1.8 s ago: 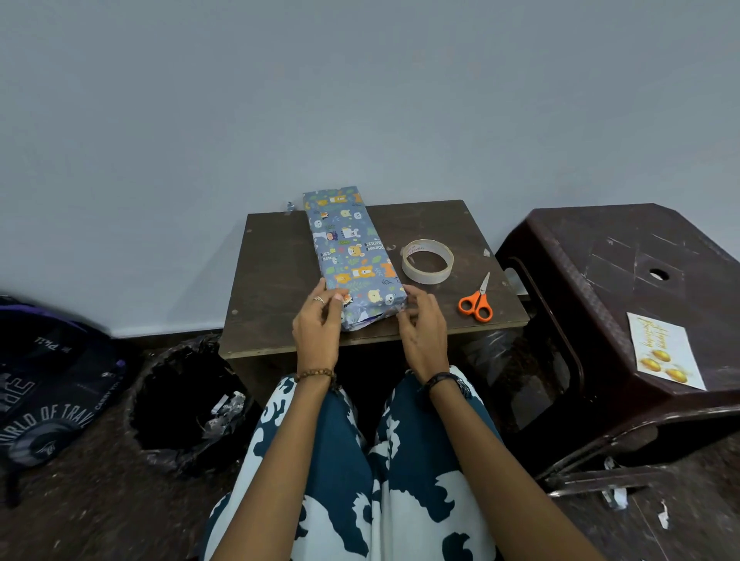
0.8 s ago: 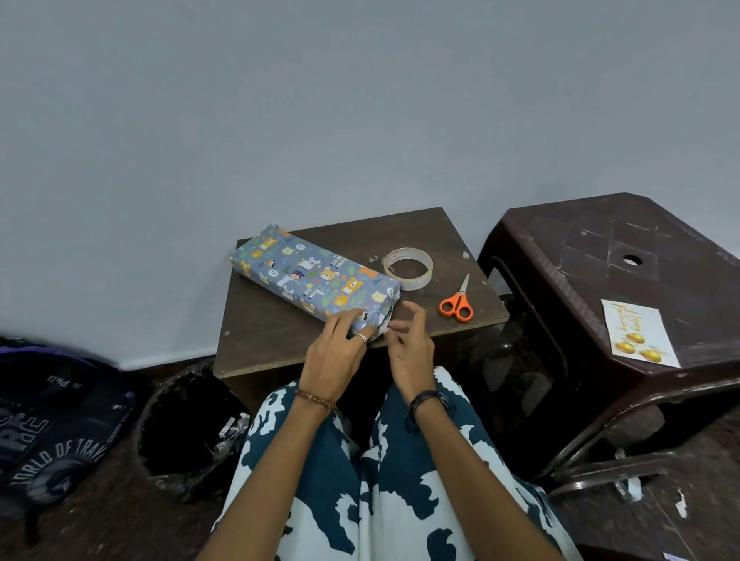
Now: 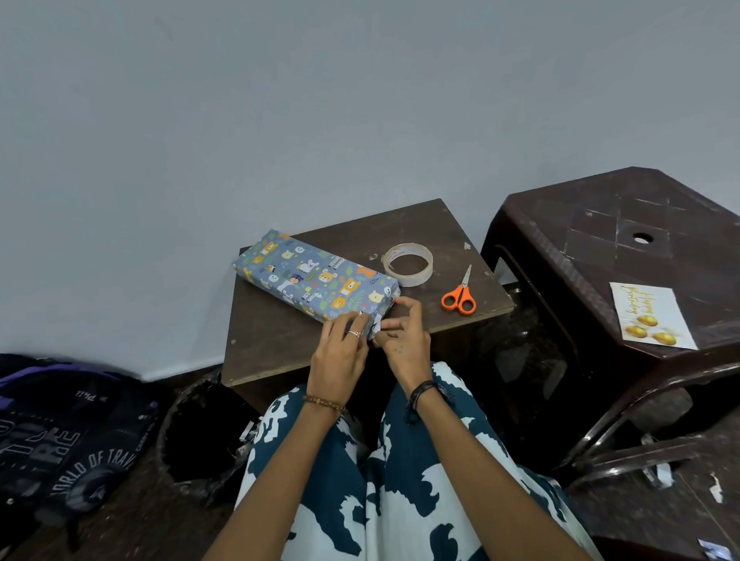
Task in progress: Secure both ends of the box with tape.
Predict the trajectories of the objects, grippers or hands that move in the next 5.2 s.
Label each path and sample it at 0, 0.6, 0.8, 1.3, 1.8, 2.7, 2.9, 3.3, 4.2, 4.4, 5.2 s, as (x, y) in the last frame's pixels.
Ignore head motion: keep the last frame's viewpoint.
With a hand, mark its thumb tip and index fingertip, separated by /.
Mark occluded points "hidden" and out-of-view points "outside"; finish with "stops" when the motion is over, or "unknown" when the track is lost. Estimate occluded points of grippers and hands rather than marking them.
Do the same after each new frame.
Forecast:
box wrapped in blue animal-print paper: (316, 281) (315, 281) (314, 281) (315, 282) (315, 281) (313, 282) (314, 282) (301, 286) stops
roll of clear tape: (407, 264) (407, 264) (407, 264) (407, 264) (407, 264) (407, 264) (407, 264) (407, 264) (396, 256) (393, 256) (391, 251)
left hand: (363, 341)/(366, 315) (371, 337)/(361, 306) (367, 334)/(362, 307) (364, 337)/(364, 305) (362, 335)/(363, 306) (344, 326)/(367, 313) (346, 329)/(366, 308) (353, 328)/(367, 303) (354, 326)/(370, 304) (355, 327)/(370, 305) (357, 327)/(369, 299)
right hand: (377, 334)/(391, 299) (377, 333)/(390, 299) (381, 338)/(388, 300) (393, 334)/(406, 295) (388, 347)/(388, 296) (376, 329)/(418, 282) (374, 327)/(419, 280) (411, 287)/(405, 279) (400, 297)/(397, 288) (399, 314)/(396, 296) (407, 261)/(406, 262)

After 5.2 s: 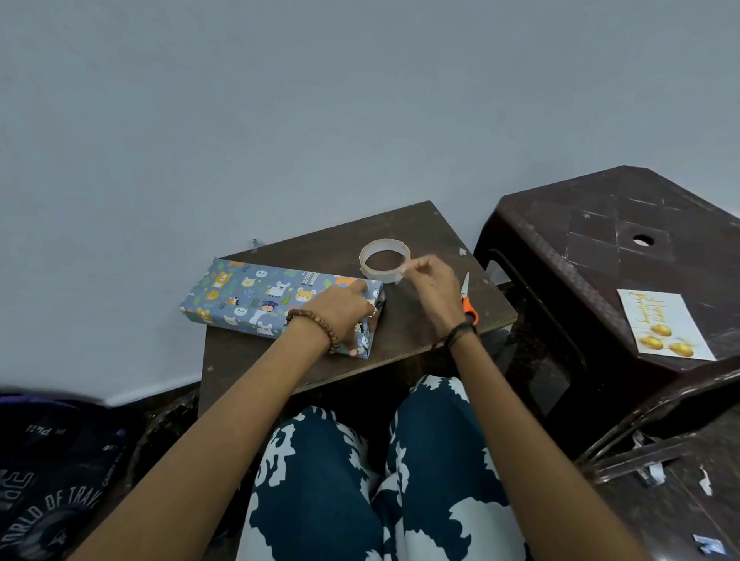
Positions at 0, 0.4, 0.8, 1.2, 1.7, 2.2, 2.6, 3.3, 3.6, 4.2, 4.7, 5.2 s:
small strip of clear tape: (400, 274) (396, 320) (391, 329) (388, 333) (387, 334) (373, 339) (372, 338) hidden hidden hidden hidden hidden
left hand: (352, 347)/(363, 314) (360, 344)/(371, 313) (358, 348)/(373, 323) (358, 348)/(374, 324) (358, 335)/(369, 328) stops
right hand: (405, 272)/(403, 273) (390, 324)/(389, 323) (384, 331)/(392, 330) (377, 335)/(399, 329) (379, 333)/(404, 328) (371, 337)/(398, 326) (366, 335)/(388, 343) (371, 337)/(407, 329) (368, 335)/(403, 332) (369, 339)/(398, 329) (367, 336)/(397, 326) (382, 344)/(403, 327)

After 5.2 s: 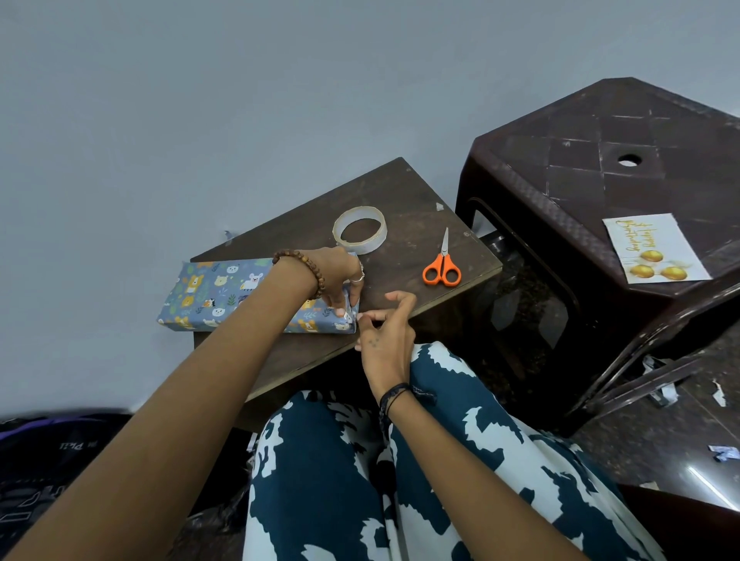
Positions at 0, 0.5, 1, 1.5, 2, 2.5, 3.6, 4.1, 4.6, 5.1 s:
small strip of clear tape: hidden hidden hidden hidden hidden hidden hidden hidden (342, 239) (384, 274)
left hand: (343, 311)/(354, 301) (344, 311)/(354, 301) (338, 313)/(350, 306) (335, 309)/(345, 255) (337, 310)/(325, 261) (340, 308)/(351, 269) (345, 296)/(350, 275) (341, 304)/(348, 283) stops
right hand: (365, 318)/(382, 298) (360, 321)/(374, 301) (368, 335)/(373, 302) (375, 320)/(384, 298) (342, 312)/(371, 294) (345, 314)/(363, 294) (360, 242)/(355, 238) (363, 232)/(359, 233) (360, 231)/(360, 238) (381, 274)/(391, 265)

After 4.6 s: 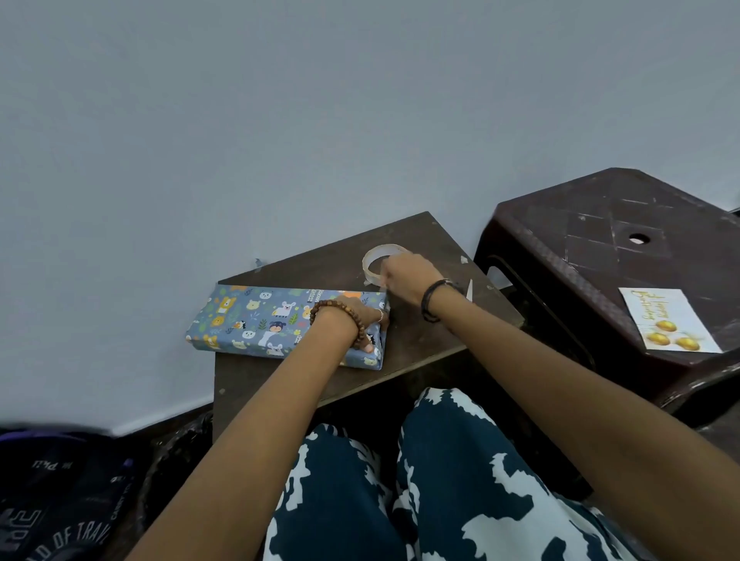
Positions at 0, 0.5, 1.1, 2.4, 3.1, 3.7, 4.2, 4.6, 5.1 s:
small strip of clear tape: (373, 279) (415, 316) (391, 332) (383, 335) (388, 333) (391, 326) (384, 333) stops
right hand: (392, 273)/(390, 279) (412, 315)/(422, 307) (390, 332)/(414, 319) (380, 334)/(409, 319) (402, 340)/(407, 323) (407, 326)/(417, 310) (384, 335)/(381, 322) (386, 336)/(383, 334) (380, 333)/(383, 335)

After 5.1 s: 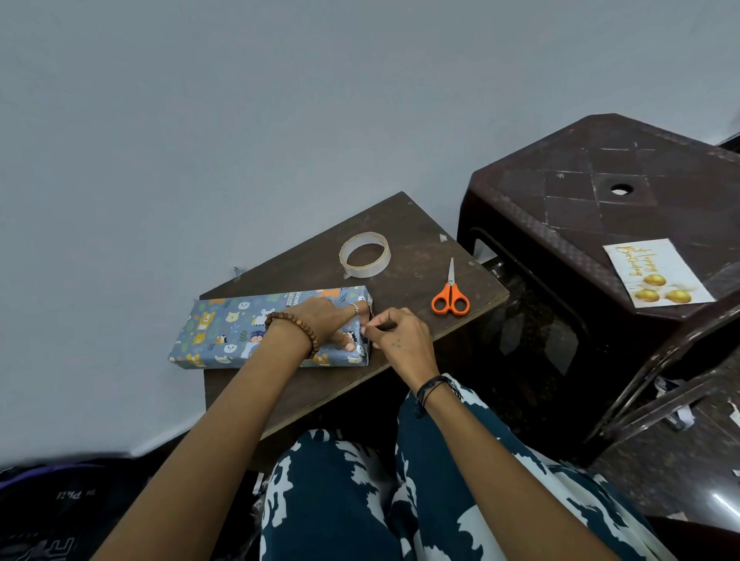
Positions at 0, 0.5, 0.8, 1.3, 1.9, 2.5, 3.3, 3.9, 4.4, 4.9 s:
right hand: (362, 327)/(366, 329) (373, 324)/(369, 322) (360, 325)/(369, 323) (371, 321)/(368, 324) (378, 323)/(370, 327) (367, 322)/(376, 315) (384, 325)/(379, 319) (383, 330)/(367, 320) (383, 330)/(370, 319) (380, 348)/(364, 325)

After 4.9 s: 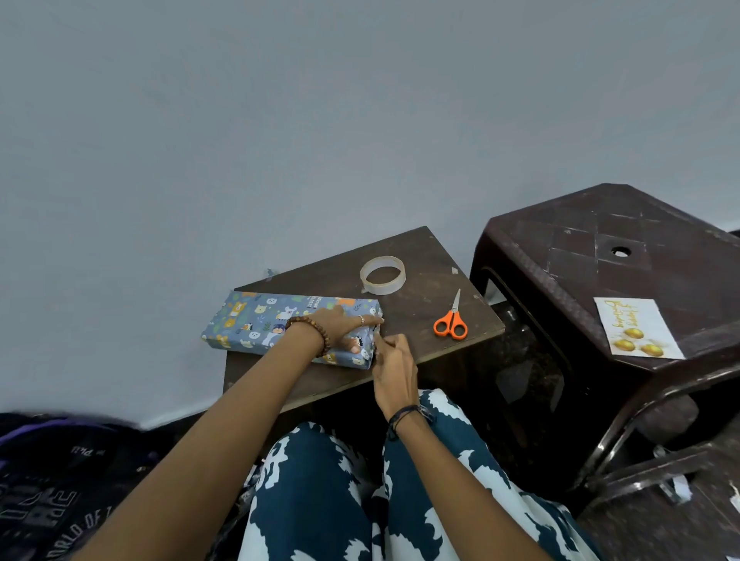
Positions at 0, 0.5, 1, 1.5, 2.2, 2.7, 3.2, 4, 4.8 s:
roll of clear tape: (383, 275) (383, 275) (383, 275) (383, 275) (383, 275) (383, 275) (382, 274) (442, 235) (533, 225)
left hand: (358, 344)/(376, 317) (353, 343)/(362, 308) (374, 349)/(362, 310) (371, 359)/(359, 340) (371, 378)/(361, 341) (374, 379)/(363, 341) (362, 286)/(367, 276) (413, 236)/(413, 233) (490, 237)/(493, 231)
right hand: (382, 356)/(372, 334) (395, 366)/(382, 329) (384, 371)/(380, 324) (376, 358)/(386, 314) (388, 358)/(398, 316) (378, 360)/(388, 315) (394, 291)/(390, 281) (445, 239)/(465, 220) (540, 235)/(543, 219)

